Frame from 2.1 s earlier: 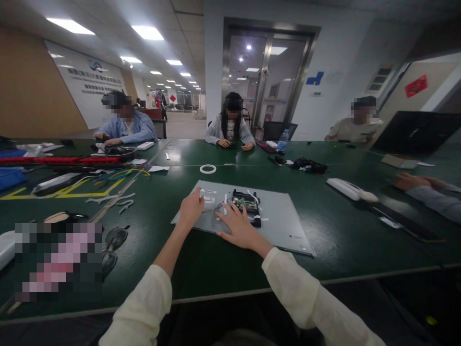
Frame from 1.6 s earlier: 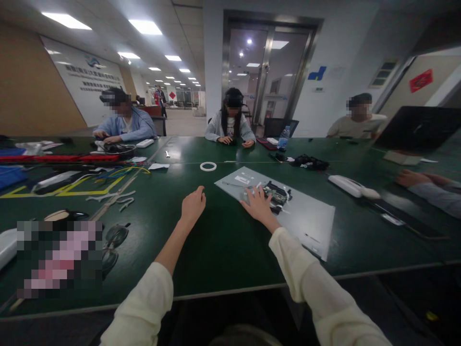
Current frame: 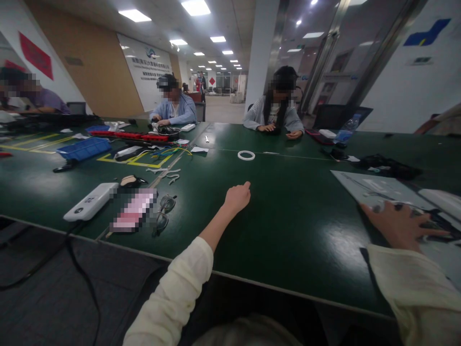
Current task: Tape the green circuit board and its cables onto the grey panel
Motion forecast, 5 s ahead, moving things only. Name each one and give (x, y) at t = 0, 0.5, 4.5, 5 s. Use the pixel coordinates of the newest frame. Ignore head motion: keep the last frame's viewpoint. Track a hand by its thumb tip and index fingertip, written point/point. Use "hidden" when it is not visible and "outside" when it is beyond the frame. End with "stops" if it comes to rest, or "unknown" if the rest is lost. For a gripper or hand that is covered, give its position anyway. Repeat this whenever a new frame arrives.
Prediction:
left hand: (249, 191)/(251, 186) (220, 186)/(219, 183) (267, 204)/(270, 201) (267, 205)/(270, 201)

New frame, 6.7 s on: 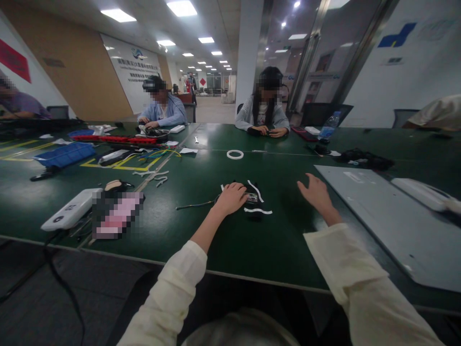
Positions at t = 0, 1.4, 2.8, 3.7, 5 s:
grey flat panel: (385, 211) (374, 215) (307, 226) (266, 226) (259, 225)
green circuit board in black bracket with cables: (243, 198) (247, 198) (251, 185) (260, 207) (255, 209)
left hand: (248, 195)/(248, 190) (245, 206)/(245, 193) (246, 197)/(243, 183) (255, 219)/(252, 204) (222, 216)/(219, 197)
right hand: (299, 183)/(306, 176) (304, 193)/(302, 187) (259, 241)/(249, 235) (252, 278)/(241, 273) (252, 279)/(240, 273)

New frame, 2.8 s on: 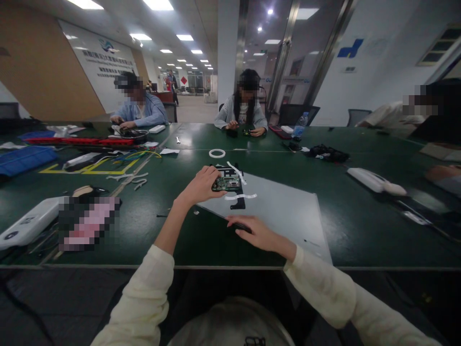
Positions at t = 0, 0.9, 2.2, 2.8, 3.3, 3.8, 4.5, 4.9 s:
grey flat panel: (265, 210) (236, 214) stops
green circuit board in black bracket with cables: (228, 181) (238, 201) (234, 203) (234, 203) (234, 203) (234, 205) (236, 202) (238, 205)
left hand: (225, 193)/(221, 180) (235, 213)/(232, 199) (203, 212)/(199, 195) (189, 228)/(187, 214) (188, 234)/(187, 218) (188, 235)/(186, 220) (214, 236)/(219, 224) (226, 237)/(230, 224)
right hand: (237, 231)/(228, 227) (230, 265)/(220, 263) (230, 266)/(219, 262) (230, 253)/(219, 246) (250, 205)/(248, 186) (243, 215)/(242, 186) (243, 211)/(248, 186) (240, 214)/(254, 193)

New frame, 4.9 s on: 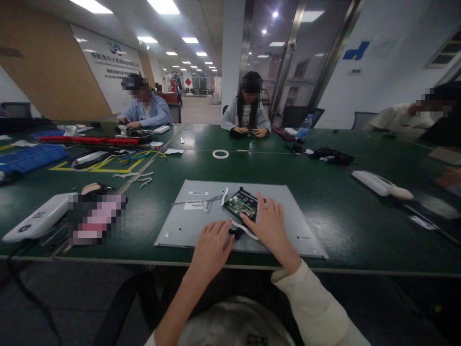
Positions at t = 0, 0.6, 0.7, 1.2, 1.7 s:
left hand: (230, 237)/(233, 224) (237, 239)/(235, 215) (242, 244)/(238, 215) (238, 240)/(240, 209) (227, 226)/(236, 200)
right hand: (243, 214)/(258, 194) (245, 219)/(263, 198) (245, 218)/(263, 198) (246, 218)/(265, 197) (253, 229)/(264, 207)

